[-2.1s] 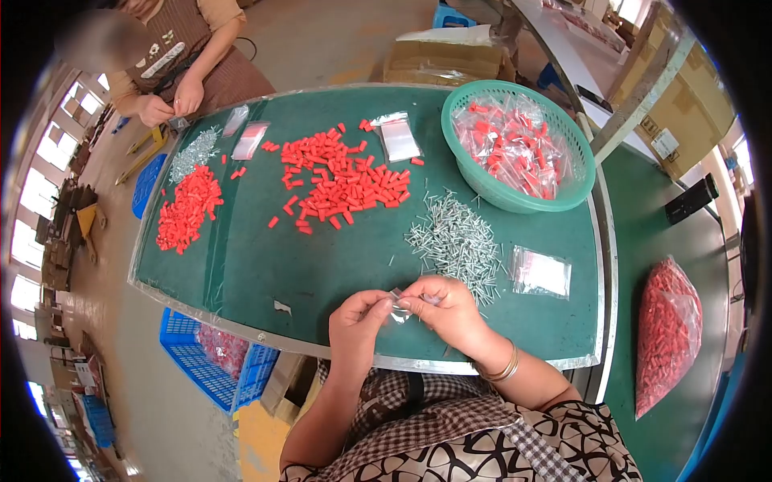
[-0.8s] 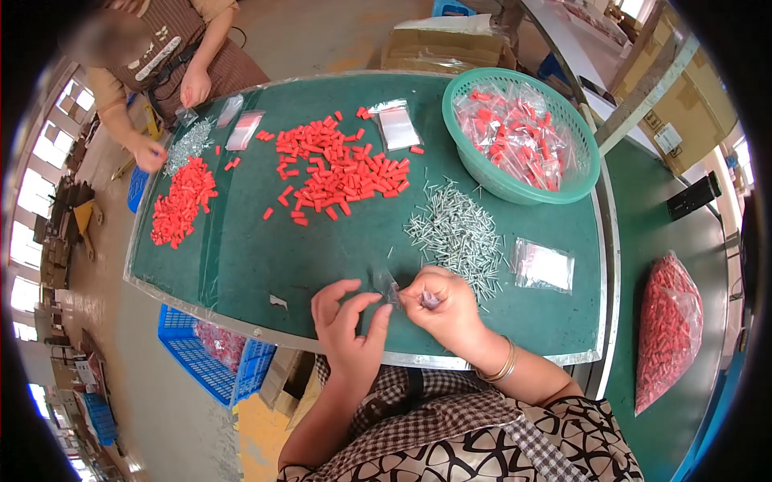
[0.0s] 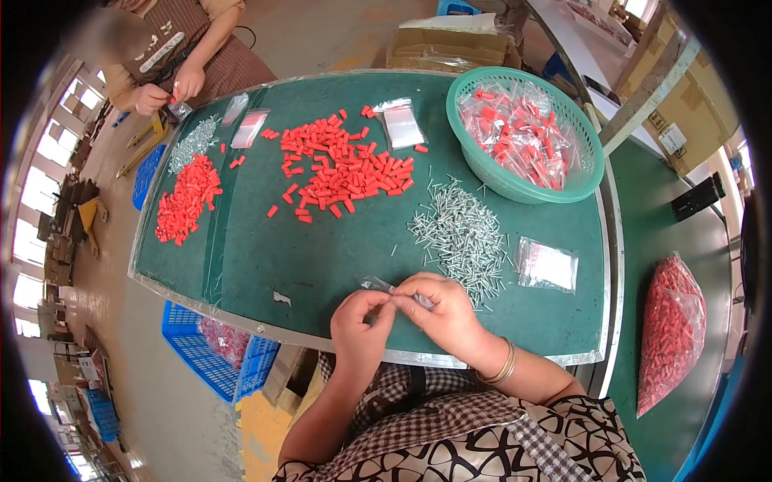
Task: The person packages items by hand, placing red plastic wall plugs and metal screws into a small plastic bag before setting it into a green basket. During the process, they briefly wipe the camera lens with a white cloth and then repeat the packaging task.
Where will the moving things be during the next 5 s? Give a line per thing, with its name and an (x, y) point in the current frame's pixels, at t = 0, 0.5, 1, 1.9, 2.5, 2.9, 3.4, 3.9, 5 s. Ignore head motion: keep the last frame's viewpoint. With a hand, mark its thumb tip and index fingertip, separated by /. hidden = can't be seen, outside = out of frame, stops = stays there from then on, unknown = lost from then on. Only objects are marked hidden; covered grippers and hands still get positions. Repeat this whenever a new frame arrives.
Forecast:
small clear plastic bag: (378, 286) (394, 283) (385, 286) (403, 282) (401, 309) (397, 304) (396, 303) (396, 299) (403, 306)
red plastic wall plugs: (304, 216) (304, 216) (304, 216) (304, 216) (304, 216) (304, 216) hidden hidden (361, 266)
left hand: (388, 302)/(387, 301) (388, 302)/(387, 302) (390, 303)/(388, 302) (381, 291)/(382, 283) (385, 308)/(374, 265) (366, 297)/(355, 265) (305, 219)/(304, 211) (305, 231)/(306, 222) (372, 268)/(371, 255)
right hand: (396, 304)/(398, 295) (404, 303)/(412, 302) (402, 302)/(404, 297) (412, 302)/(419, 300) (397, 328)/(386, 288) (391, 328)/(390, 288) (391, 327)/(391, 288) (390, 323)/(393, 286) (397, 333)/(398, 290)

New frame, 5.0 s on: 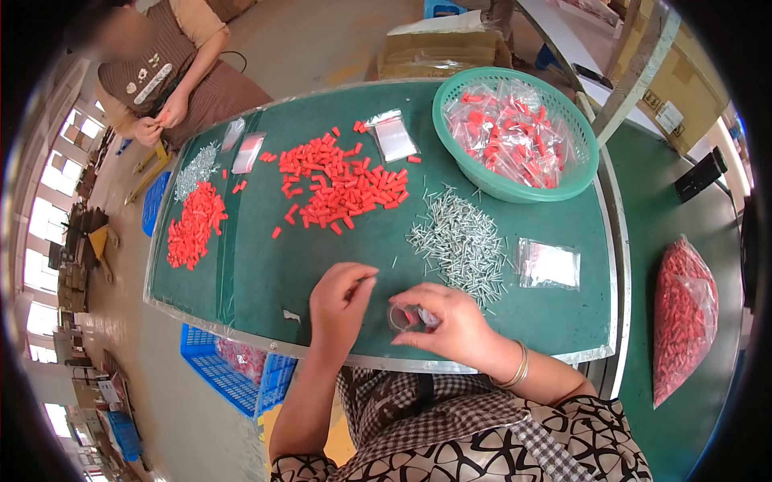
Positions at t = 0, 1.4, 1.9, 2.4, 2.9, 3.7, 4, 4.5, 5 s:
small clear plastic bag: (403, 318) (439, 320) (436, 319) (435, 319) (435, 322) (442, 318) (441, 310) (437, 311) (437, 315)
red plastic wall plugs: (359, 282) (448, 317) (444, 316) (443, 316) (444, 317) (447, 316) hidden hidden hidden
silver metal screw: (394, 261) (405, 242) (397, 249) (400, 251) (411, 268) (436, 305) hidden hidden hidden
left hand: (372, 282)/(370, 271) (396, 247)/(394, 241) (387, 251)/(390, 243) (386, 248)/(384, 245) (412, 258)/(408, 248) (426, 311)/(427, 303) (428, 316)/(428, 307) (418, 318)/(419, 308) (427, 315)/(425, 310)
right hand: (399, 344)/(397, 303) (432, 342)/(433, 307) (430, 339)/(430, 308) (429, 341)/(428, 308) (429, 344)/(428, 311) (429, 335)/(432, 301) (431, 329)/(435, 294) (442, 312)/(441, 306) (441, 312)/(441, 307)

